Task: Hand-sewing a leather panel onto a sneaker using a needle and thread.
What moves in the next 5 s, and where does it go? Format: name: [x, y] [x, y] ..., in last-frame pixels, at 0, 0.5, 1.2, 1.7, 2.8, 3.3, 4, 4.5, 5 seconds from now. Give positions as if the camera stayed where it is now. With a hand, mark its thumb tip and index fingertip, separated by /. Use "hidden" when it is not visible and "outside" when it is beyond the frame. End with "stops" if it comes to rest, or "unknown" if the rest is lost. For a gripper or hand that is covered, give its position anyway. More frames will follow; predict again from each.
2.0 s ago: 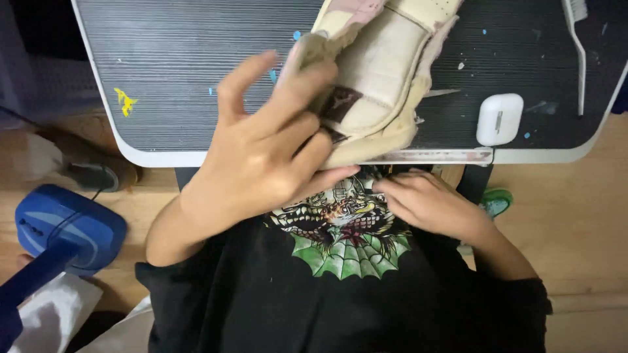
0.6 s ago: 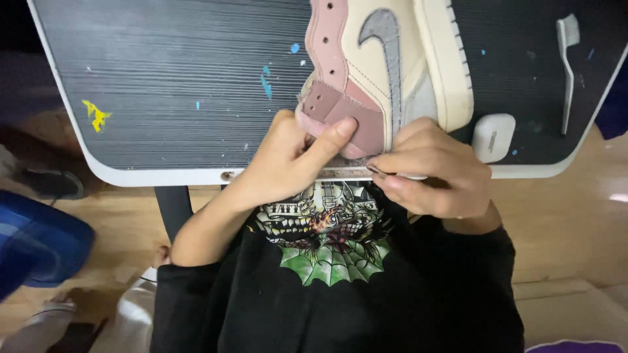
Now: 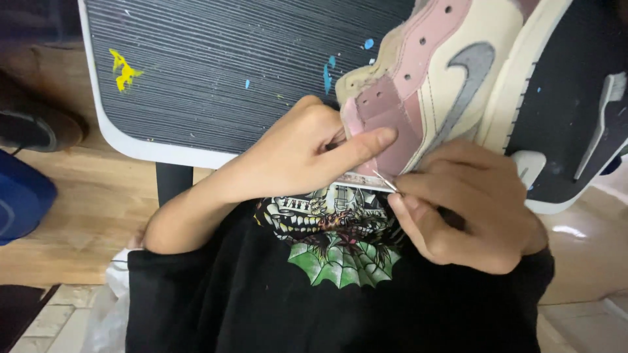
pink and cream sneaker: [456, 74] [458, 75] [453, 71] [454, 70] [445, 67] stops
thin metal needle tool: [389, 183] [385, 183] [375, 180] [375, 188] [374, 179] [372, 175] [372, 187] [372, 181] [377, 179]
left hand: [387, 140]/[334, 173] [388, 139]/[321, 167] [385, 132]/[310, 158] [385, 131]/[317, 160] [380, 136]/[303, 165] [376, 135]/[305, 165] [380, 135]/[300, 163] stops
right hand: [392, 193]/[414, 207] [389, 190]/[414, 217] [383, 187]/[392, 202] [377, 191]/[385, 200] [387, 196]/[389, 193] [380, 192]/[386, 193] [383, 195]/[389, 200] [381, 191]/[394, 200] [385, 194]/[403, 208]

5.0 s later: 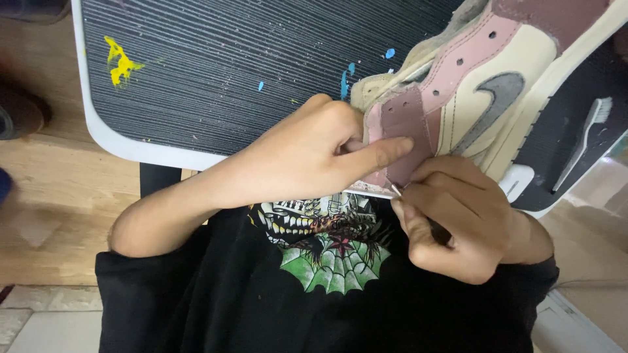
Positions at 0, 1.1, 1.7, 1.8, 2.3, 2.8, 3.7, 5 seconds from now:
right hand: [405, 206]/[422, 221] [404, 203]/[434, 225] [400, 207]/[430, 227] [404, 202]/[437, 231] [399, 204]/[439, 233] [404, 209]/[420, 221] [407, 206]/[407, 205] [402, 203]/[403, 205]

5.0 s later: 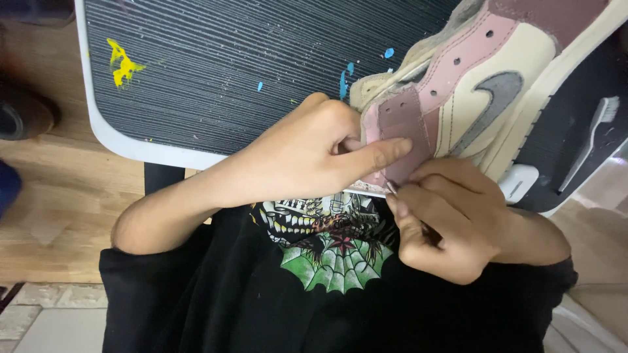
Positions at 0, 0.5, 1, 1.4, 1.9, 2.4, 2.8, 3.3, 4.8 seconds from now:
right hand: [403, 203]/[404, 205] [407, 203]/[414, 213] [408, 204]/[409, 206] [403, 208]/[411, 213] [405, 206]/[427, 222] [410, 204]/[411, 203] [402, 203]/[438, 232] [404, 202]/[435, 225] [398, 207]/[437, 233]

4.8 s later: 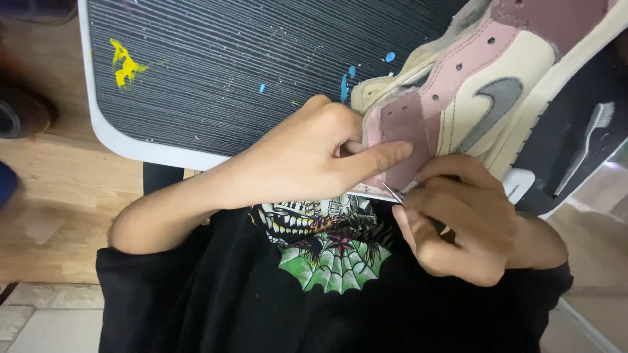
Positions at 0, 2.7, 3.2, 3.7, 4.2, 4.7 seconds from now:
pink and cream sneaker: [486, 91] [475, 57] [477, 83] [472, 99] stops
left hand: [405, 152]/[325, 177] [383, 150]/[364, 179] [389, 153]/[370, 183] [396, 161]/[324, 185] [399, 161]/[324, 191] [397, 157]/[319, 181]

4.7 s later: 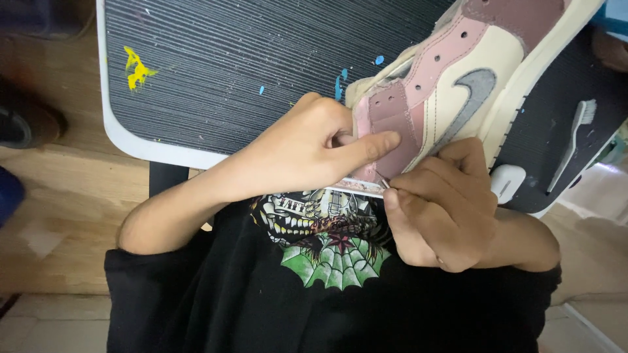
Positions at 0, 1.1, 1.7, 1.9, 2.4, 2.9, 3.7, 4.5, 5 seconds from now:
right hand: [388, 190]/[410, 210] [393, 184]/[424, 218] [393, 189]/[420, 218] [393, 191]/[414, 211] [393, 192]/[425, 228] [392, 188]/[418, 221] [387, 192]/[415, 216] [384, 192]/[419, 217] [387, 190]/[414, 215]

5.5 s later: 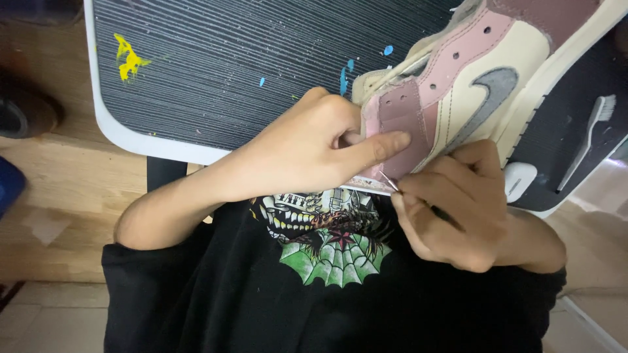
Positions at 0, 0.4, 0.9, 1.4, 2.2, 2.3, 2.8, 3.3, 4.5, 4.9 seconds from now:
left hand: [402, 140]/[321, 169] [404, 143]/[323, 165] [403, 144]/[325, 171] [405, 140]/[352, 179] [406, 140]/[332, 166] [406, 139]/[340, 172] [407, 137]/[333, 170] [405, 139]/[326, 167] [406, 140]/[326, 165] [407, 137]/[322, 153]
right hand: [397, 196]/[420, 212] [392, 197]/[426, 226] [393, 193]/[434, 225] [401, 192]/[427, 213] [394, 194]/[431, 227] [401, 194]/[426, 218] [387, 195]/[409, 203] [387, 190]/[411, 207] stops

